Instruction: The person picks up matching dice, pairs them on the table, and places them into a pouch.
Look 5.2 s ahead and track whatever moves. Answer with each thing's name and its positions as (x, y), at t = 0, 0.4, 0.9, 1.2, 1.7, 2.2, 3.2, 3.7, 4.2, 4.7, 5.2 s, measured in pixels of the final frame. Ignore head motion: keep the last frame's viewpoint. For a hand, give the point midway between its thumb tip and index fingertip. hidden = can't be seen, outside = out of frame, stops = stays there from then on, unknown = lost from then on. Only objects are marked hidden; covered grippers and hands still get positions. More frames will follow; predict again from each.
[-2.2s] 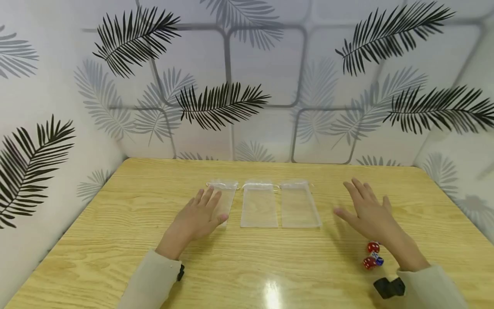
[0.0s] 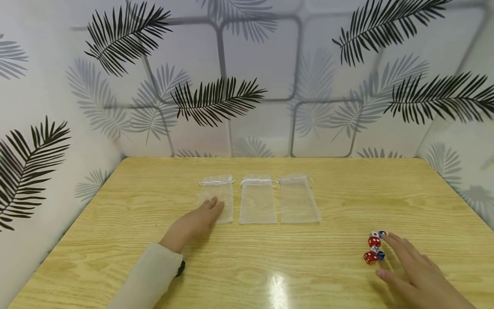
red die: (370, 257) (370, 257) (370, 257) (370, 257) (368, 263) (353, 255) (270, 263) (263, 276) stops
right hand: (370, 244) (368, 249) (365, 255) (361, 254) (357, 257) (341, 250) (268, 259) (262, 270) stops

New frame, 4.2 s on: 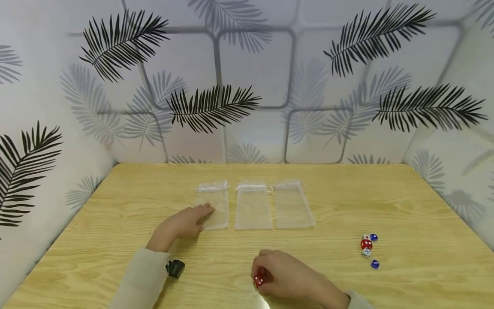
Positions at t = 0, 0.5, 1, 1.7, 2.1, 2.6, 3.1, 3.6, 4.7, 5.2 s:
right hand: (258, 276) (257, 277) (259, 276) (281, 264) (313, 248) (344, 240) (355, 240) (355, 238) (352, 238) (350, 238)

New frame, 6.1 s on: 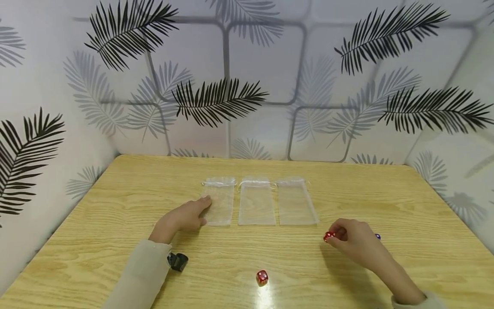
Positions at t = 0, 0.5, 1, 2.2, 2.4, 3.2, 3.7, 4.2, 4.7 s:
red die: (329, 236) (301, 248) (286, 261) (281, 274) stops
right hand: (321, 233) (296, 244) (284, 256) (290, 243) (295, 237) (292, 224) (288, 214) (280, 208) (282, 205)

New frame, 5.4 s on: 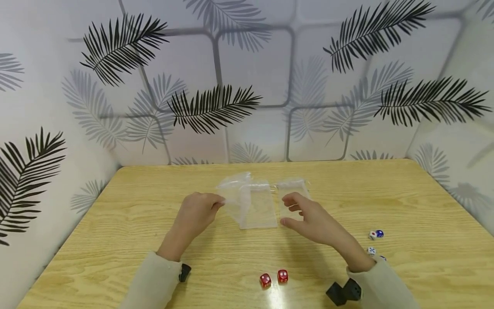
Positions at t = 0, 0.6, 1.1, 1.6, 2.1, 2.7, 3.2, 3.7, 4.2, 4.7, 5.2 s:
sheer white drawstring pouch: (235, 199) (254, 205) (268, 213) (273, 221) (280, 223) (279, 224) (276, 222) (269, 222) (268, 222) (268, 223) (269, 216)
left hand: (227, 200) (242, 205) (254, 214) (256, 216) (264, 222) (251, 197) (254, 194) (256, 199) (258, 202) (264, 207) (266, 213)
right hand: (281, 206) (282, 200) (284, 196) (286, 192) (289, 194) (291, 192) (286, 195) (281, 197) stops

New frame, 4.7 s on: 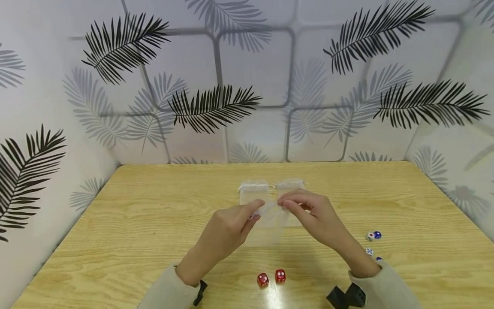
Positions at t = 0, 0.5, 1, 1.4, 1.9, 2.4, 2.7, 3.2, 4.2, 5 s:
sheer white drawstring pouch: (266, 222) (268, 216) (262, 213) (260, 208) (265, 212) stops
left hand: (263, 207) (264, 212) (257, 209) (262, 213) (258, 212) (255, 209) stops
right hand: (281, 200) (279, 201) (273, 206) (273, 207) (273, 209) (269, 213) (269, 216) (277, 221) (275, 253) (276, 268)

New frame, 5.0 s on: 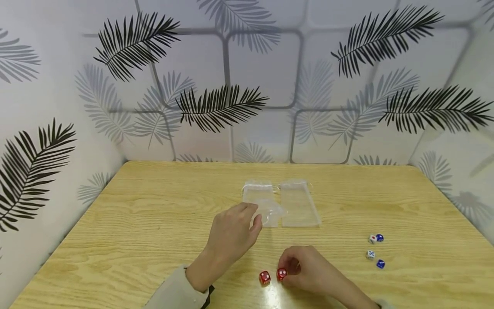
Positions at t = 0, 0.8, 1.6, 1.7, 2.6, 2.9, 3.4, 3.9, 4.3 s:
red die: (282, 275) (284, 234) (270, 209) (269, 209) (257, 216) (263, 216) stops
right hand: (279, 267) (282, 229) (269, 207) (268, 206) (274, 212) (274, 211) (280, 215) (276, 239) (268, 250)

